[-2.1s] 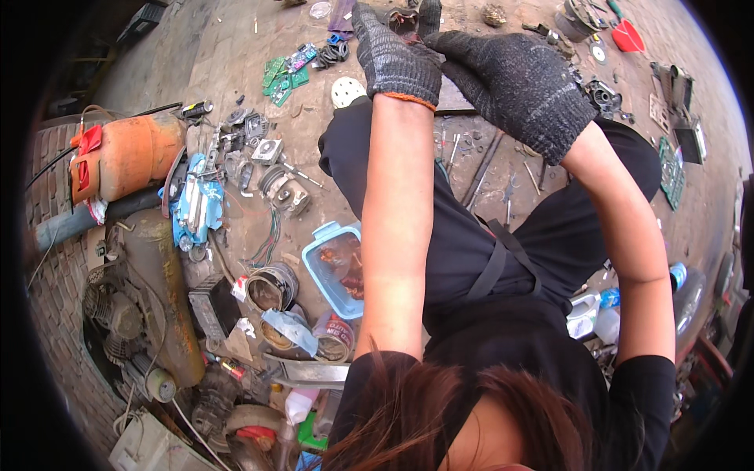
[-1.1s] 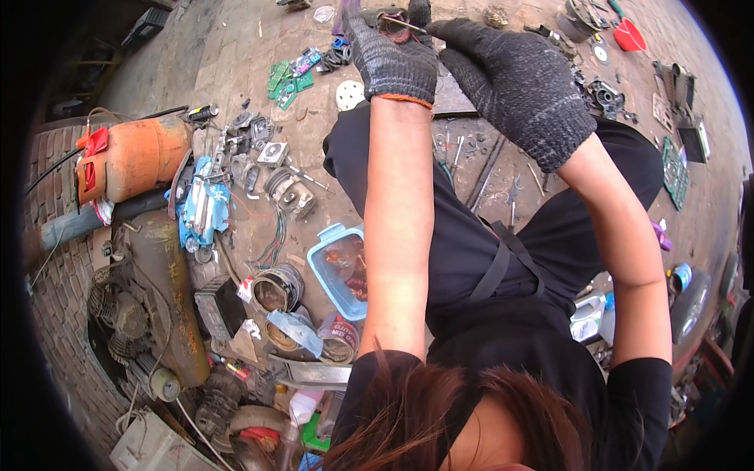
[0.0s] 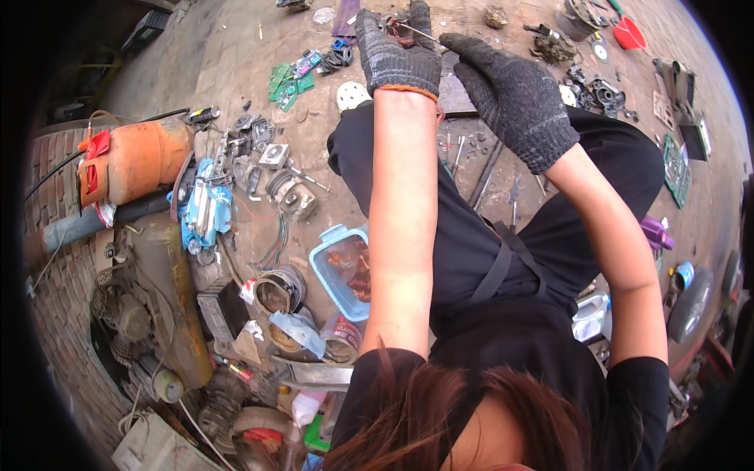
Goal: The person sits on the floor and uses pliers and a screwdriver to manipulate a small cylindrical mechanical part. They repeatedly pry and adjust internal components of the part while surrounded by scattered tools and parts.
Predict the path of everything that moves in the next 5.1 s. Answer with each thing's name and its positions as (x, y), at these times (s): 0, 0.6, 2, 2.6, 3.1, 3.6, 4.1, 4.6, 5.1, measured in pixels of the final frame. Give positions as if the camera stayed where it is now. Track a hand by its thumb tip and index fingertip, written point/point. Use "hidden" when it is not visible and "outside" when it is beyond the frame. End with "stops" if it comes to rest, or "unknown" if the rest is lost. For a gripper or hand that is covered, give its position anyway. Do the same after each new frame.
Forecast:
small green-handled screwdriver: (436, 40) (429, 42) (427, 32) (424, 25) (426, 23) (428, 20) (442, 25) (456, 31) (470, 37)
left hand: outside outside (358, 17)/(375, 22) (358, 3)/outside (378, 2)/(396, 9) outside outside (362, 6)/(381, 3) outside
right hand: (460, 71)/(450, 41) (453, 74)/(445, 48) (460, 41)/(441, 25) (446, 41)/(429, 23) (473, 22)/(462, 23) (462, 48)/(444, 18) (454, 42)/(432, 17) (441, 80)/(442, 54) (485, 58)/(473, 30)

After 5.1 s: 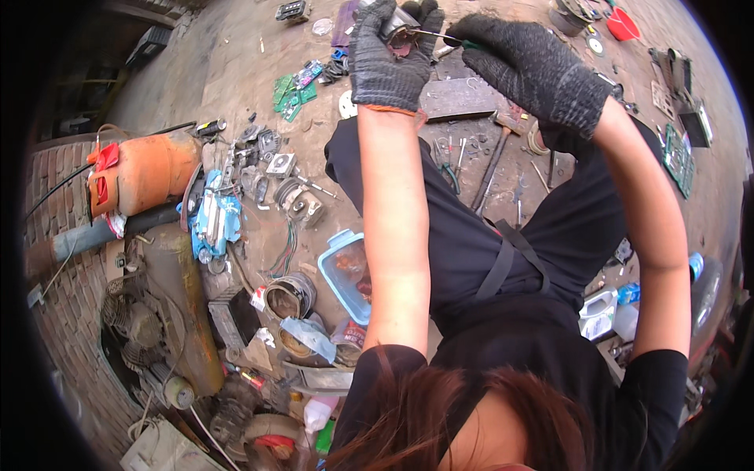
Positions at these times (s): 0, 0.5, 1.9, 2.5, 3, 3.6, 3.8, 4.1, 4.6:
cylindrical motor stator with copper windings: (399, 31) (394, 33) (397, 33) (394, 36) (388, 38) (398, 35) (403, 36) (401, 35) (405, 46)
small green-handled screwdriver: (452, 39) (420, 48) (453, 30) (428, 65) (416, 66) (468, 72) (484, 55) (473, 47) (463, 54)
left hand: (381, 7)/outside (361, 12)/outside outside (359, 9)/outside (349, 9)/outside outside (367, 1)/(393, 0) (365, 5)/outside (376, 12)/outside
right hand: (468, 58)/(456, 32) (431, 93)/(426, 62) (485, 33)/(483, 29) (445, 101)/(446, 83) (420, 114)/(423, 101) (481, 96)/(478, 68) (510, 73)/(503, 52) (504, 67)/(495, 47) (516, 73)/(501, 58)

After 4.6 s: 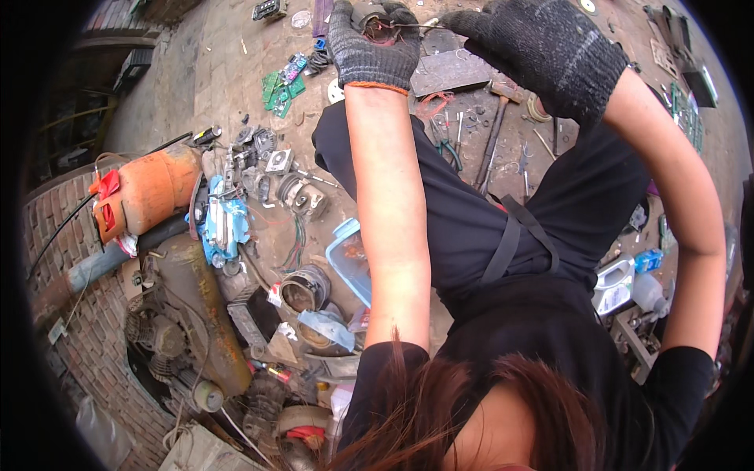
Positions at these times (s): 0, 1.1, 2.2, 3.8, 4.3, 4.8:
cylindrical motor stator with copper windings: (377, 27) (376, 31) (371, 23) (340, 38) (357, 32) (344, 24)
small green-handled screwdriver: (431, 26) hidden outside (480, 121) (477, 147) (477, 147)
left hand: outside (349, 6)/(375, 3) (331, 11)/outside (312, 28)/(336, 11) (312, 21)/(345, 6) (302, 19)/(355, 1)
right hand: (492, 39)/(474, 24) (475, 22)/(476, 13) (458, 14)/outside (477, 139)/(477, 118) (467, 117)/(469, 107) (373, 33)/(375, 27)

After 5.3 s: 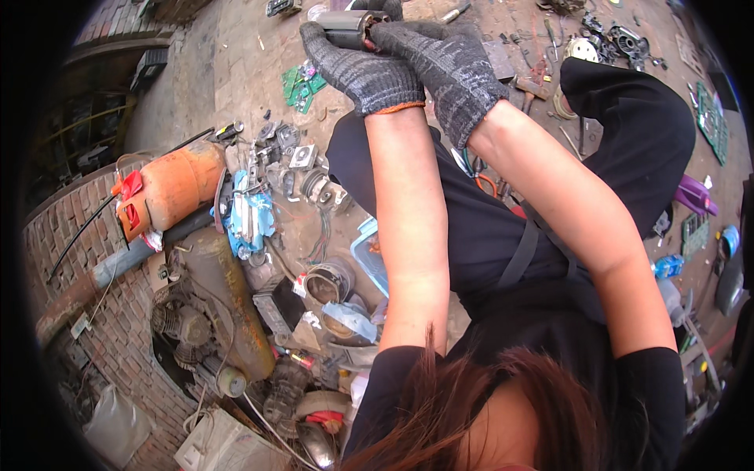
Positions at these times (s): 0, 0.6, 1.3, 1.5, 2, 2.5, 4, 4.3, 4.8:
cylindrical motor stator with copper windings: (351, 29) (356, 23) (363, 19) (360, 22) (371, 24) (367, 25) (373, 26) (376, 27) (341, 57)
left hand: (301, 29)/outside (309, 23)/outside (309, 10)/outside (310, 9)/outside (311, 21)/outside (313, 25)/(369, 11) (318, 21)/outside (319, 20)/outside (280, 60)/(305, 26)
right hand: (382, 35)/(376, 33) (389, 38)/(378, 32) (380, 31)/(379, 36) (387, 47)/(388, 28) (420, 31)/(425, 29) (399, 22)/(407, 12) (401, 25)/(413, 16) (405, 19)/(417, 11) (510, 94)/(518, 96)

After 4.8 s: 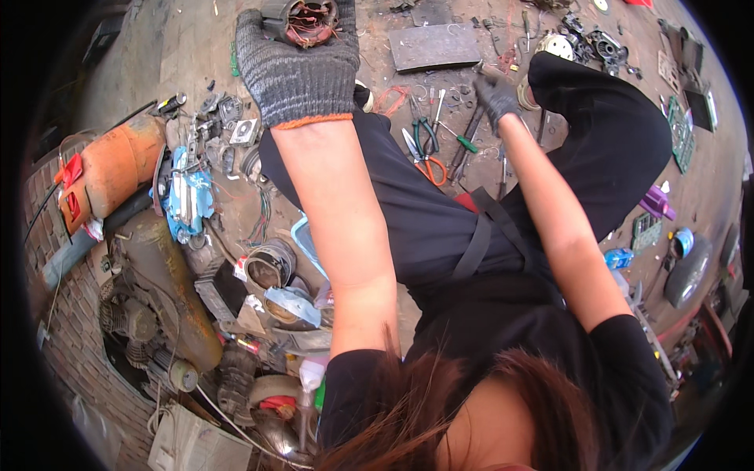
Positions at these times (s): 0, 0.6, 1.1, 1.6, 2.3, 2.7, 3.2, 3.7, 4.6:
cylindrical motor stator with copper windings: (302, 19) (290, 58) (306, 62) (307, 40) outside outside outside outside outside
large dark-handled screwdriver: hidden hidden hidden hidden (450, 27) (426, 42) (414, 41) (409, 29) (434, 31)
left hand: (231, 19)/outside (222, 58)/(255, 27) (239, 67)/(272, 40) (246, 52)/(279, 27) outside outside (266, 5)/outside (269, 7)/outside outside
right hand: (476, 78)/(483, 81) (463, 148)/(466, 141) (437, 134)/(448, 136) (434, 124)/(448, 121) (482, 76)/(473, 34) (464, 88)/(446, 40) (446, 85)/(434, 39) (444, 84)/(435, 37) (475, 84)/(461, 35)

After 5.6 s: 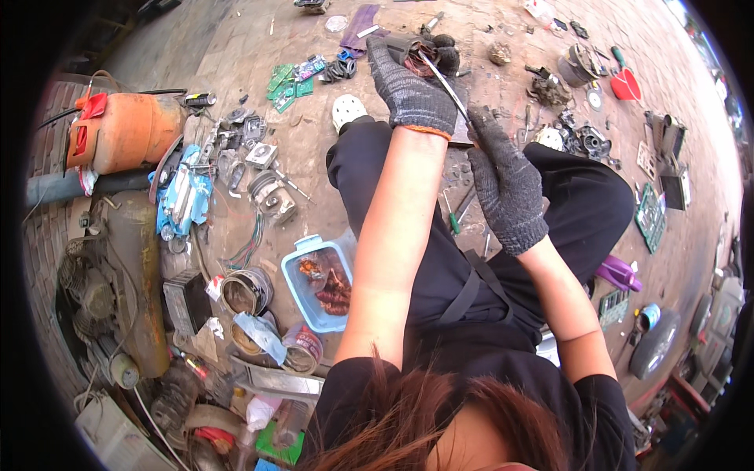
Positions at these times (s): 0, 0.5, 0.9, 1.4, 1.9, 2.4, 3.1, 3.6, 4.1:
cylindrical motor stator with copper windings: (412, 54) (408, 55) (401, 51) (398, 53) (403, 51) (398, 52) (392, 50) stops
large dark-handled screwdriver: (462, 111) (458, 109) (456, 111) (452, 107) (453, 105) (468, 108) (453, 105) (455, 103) (448, 101)
left hand: (366, 43)/(402, 33) (364, 44)/(404, 34) (351, 46)/(386, 32) (352, 48)/(390, 31) (355, 44)/(397, 30) (355, 40)/(380, 31) (347, 43)/(381, 35) (342, 43)/(376, 34) (335, 50)/(365, 37)
right hand: (476, 155)/(476, 117) (470, 150)/(470, 111) (467, 153)/(468, 113) (468, 152)/(467, 114) (463, 151)/(466, 111) (482, 140)/(479, 106) (473, 145)/(470, 105) (475, 144)/(475, 105) (464, 133)/(456, 105)

